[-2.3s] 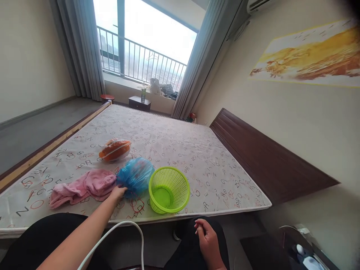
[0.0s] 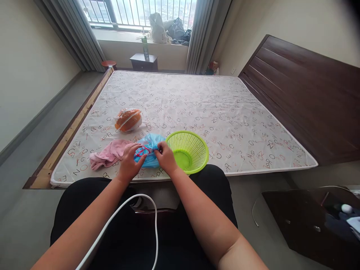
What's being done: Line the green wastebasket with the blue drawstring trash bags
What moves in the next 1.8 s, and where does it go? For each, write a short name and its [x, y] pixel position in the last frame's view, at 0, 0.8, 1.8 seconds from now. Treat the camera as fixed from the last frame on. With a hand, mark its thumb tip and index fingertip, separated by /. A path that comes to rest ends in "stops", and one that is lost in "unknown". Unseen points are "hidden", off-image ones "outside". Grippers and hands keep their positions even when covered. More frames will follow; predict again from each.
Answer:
left hand: [144, 154]/[142, 146] [134, 150]/[131, 145] [129, 154]/[130, 145]
right hand: [155, 150]/[156, 149] [181, 138]/[183, 135] [176, 135]/[174, 137]

